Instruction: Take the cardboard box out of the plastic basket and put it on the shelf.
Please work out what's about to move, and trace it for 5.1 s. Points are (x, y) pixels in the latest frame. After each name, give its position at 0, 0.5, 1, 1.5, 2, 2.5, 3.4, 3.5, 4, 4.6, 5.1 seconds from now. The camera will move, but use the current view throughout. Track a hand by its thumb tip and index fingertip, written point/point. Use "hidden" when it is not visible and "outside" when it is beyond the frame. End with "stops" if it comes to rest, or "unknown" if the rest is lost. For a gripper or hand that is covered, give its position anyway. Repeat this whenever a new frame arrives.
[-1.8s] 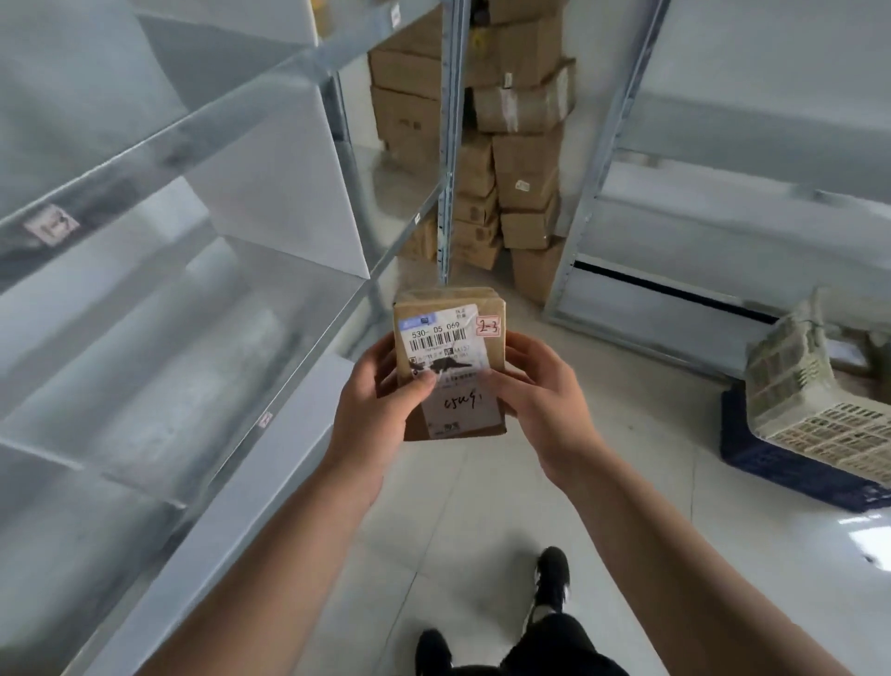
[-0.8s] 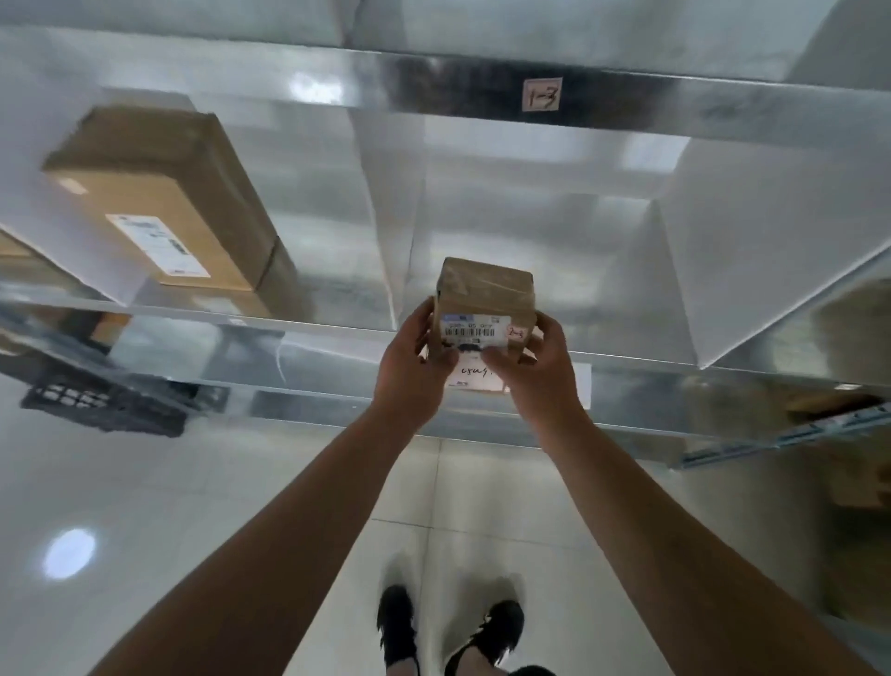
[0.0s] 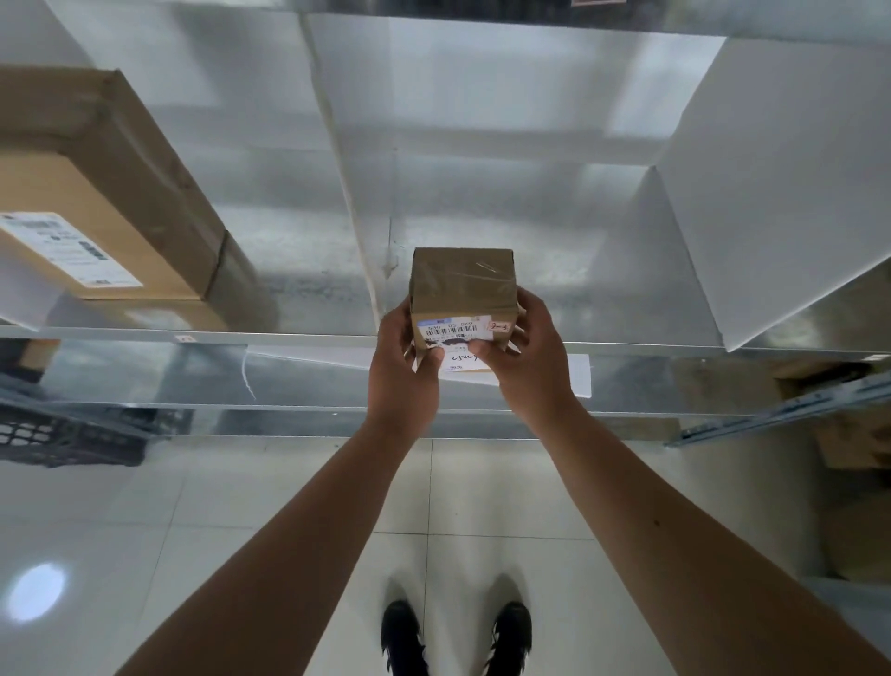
small cardboard box with white label: (464, 304) (454, 242) (451, 224) (449, 232) (449, 232) (449, 232) hidden hidden hidden hidden hidden
left hand: (430, 357)/(418, 307) (420, 284)/(409, 245) (418, 265)/(406, 230) (485, 329)/(447, 291) (388, 500)/(379, 468) outside outside outside outside outside outside
right hand: (476, 347)/(504, 292) (463, 281)/(491, 231) (460, 263)/(487, 216) (483, 335)/(507, 306) (421, 484)/(423, 455) outside outside outside outside outside outside

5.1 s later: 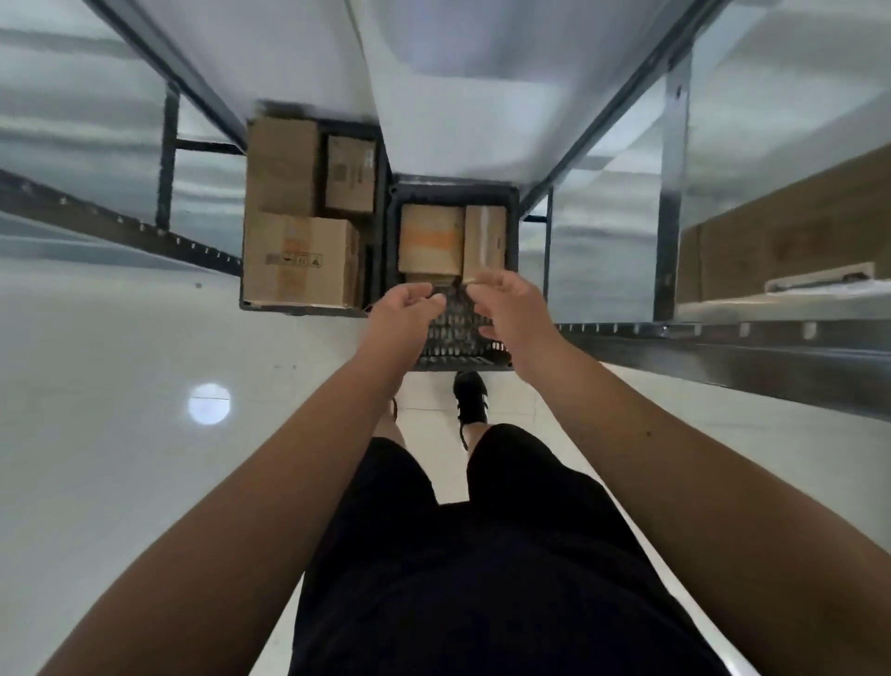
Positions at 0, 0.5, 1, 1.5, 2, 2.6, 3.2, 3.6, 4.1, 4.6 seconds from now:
cardboard box with orange tape: (432, 240) (432, 240) (432, 240) (432, 240) (436, 237) (430, 254) (425, 224) (453, 200) (453, 156) hidden
left hand: (442, 293)/(435, 288) (405, 260)/(401, 258) (415, 263)/(407, 260) (426, 242)/(419, 229) (437, 226)/(435, 202) (435, 231)/(428, 219) (401, 214)/(400, 205) (416, 199)/(416, 192) (326, 139)/(310, 80) unknown
right hand: (471, 287)/(473, 277) (438, 274)/(446, 269) (435, 273)/(446, 272) (437, 272)/(441, 275) (437, 256)/(434, 263) (433, 274)/(433, 282) (452, 223)/(452, 223) (500, 191)/(496, 182) (571, 134)/(572, 98) unknown

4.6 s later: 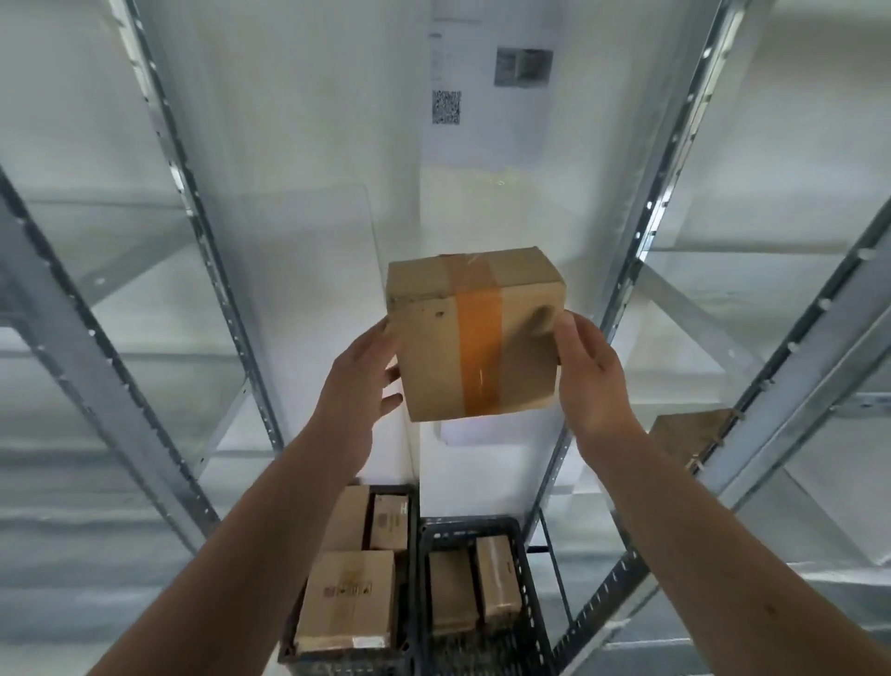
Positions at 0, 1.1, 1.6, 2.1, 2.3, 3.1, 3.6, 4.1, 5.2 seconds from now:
cardboard box with orange tape: (476, 334) (550, 202) (545, 218) (549, 177) (556, 169) (516, 146) (514, 193) (616, 241) outside
left hand: (407, 313)/(410, 313) (446, 192)/(466, 144) (476, 198)/(380, 92) (503, 201)/(417, 172) (496, 198)/(421, 173) (511, 265)/(477, 158) (469, 237)/(416, 144) (537, 257)/(538, 197) outside
right hand: (567, 309)/(549, 310) (714, 130)/(670, 163) (643, 221)/(645, 163) (630, 202)/(674, 142) (632, 182)/(655, 133) (578, 229)/(577, 163) (635, 169)/(634, 109) (760, 237)/(770, 166) outside

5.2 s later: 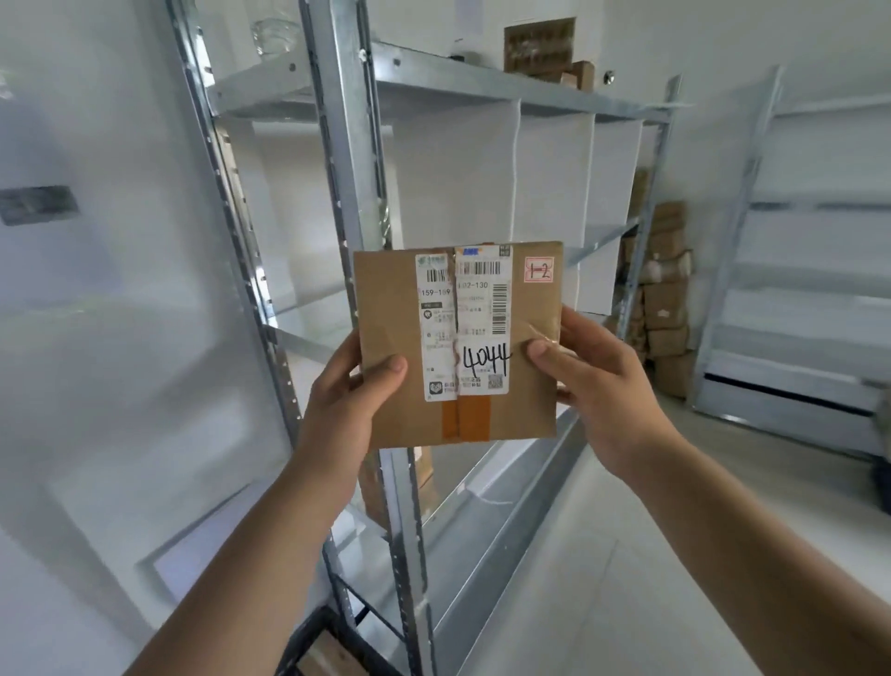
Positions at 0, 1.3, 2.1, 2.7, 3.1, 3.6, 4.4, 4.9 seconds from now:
cardboard box with orange tape: (458, 344) (639, 275) (559, 243) (537, 245) (519, 244) (483, 243) stops
left hand: (398, 358)/(396, 319) (629, 277)/(612, 256) (572, 247)/(549, 228) (543, 258)/(528, 239) (523, 256)/(506, 241) (486, 251)/(466, 239) (496, 249)/(475, 236) (545, 267)/(526, 250)
right hand: (534, 346)/(526, 302) (685, 266)/(676, 252) (587, 245)/(581, 222) (566, 246)/(560, 223) (545, 246)/(544, 223) (509, 246)/(507, 227) (510, 246)/(506, 229) (547, 268)/(542, 261)

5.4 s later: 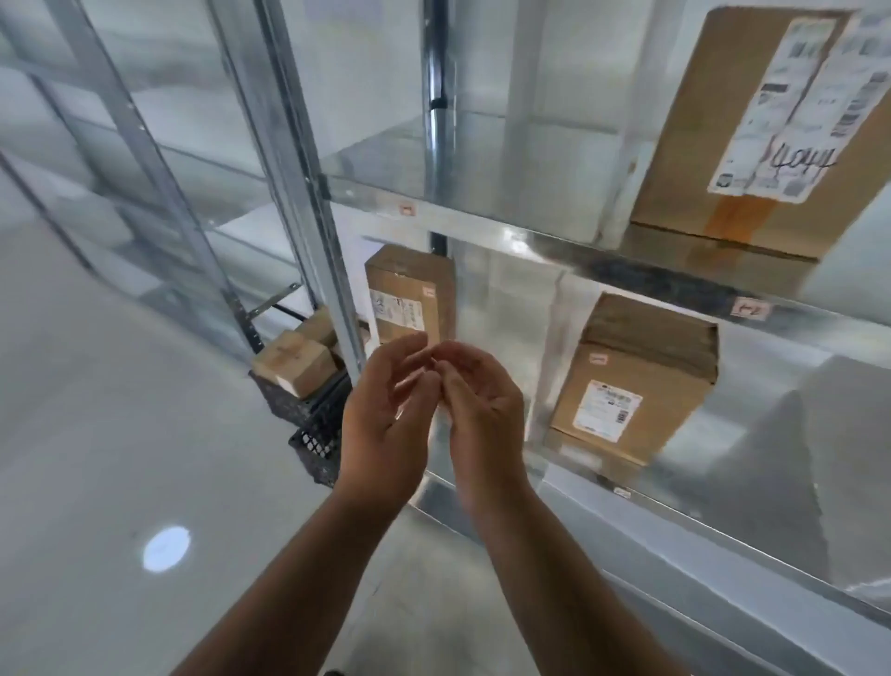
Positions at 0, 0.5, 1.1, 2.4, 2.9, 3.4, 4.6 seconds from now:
narrow cardboard box with clear tape: hidden hidden (400, 408) (400, 408) (400, 408) (400, 407) (358, 378)
left hand: (425, 373)/(427, 342) (154, 374)/(147, 351) (148, 337)/(150, 328) (314, 305)/(320, 309) (346, 373)/(348, 378) (377, 399)/(377, 399) (340, 362)/(344, 362)
right hand: (445, 368)/(433, 350) (203, 371)/(209, 355) (168, 343)/(175, 341) (322, 330)/(329, 336) (360, 386)/(372, 392) (390, 402)/(406, 407) (354, 370)/(359, 375)

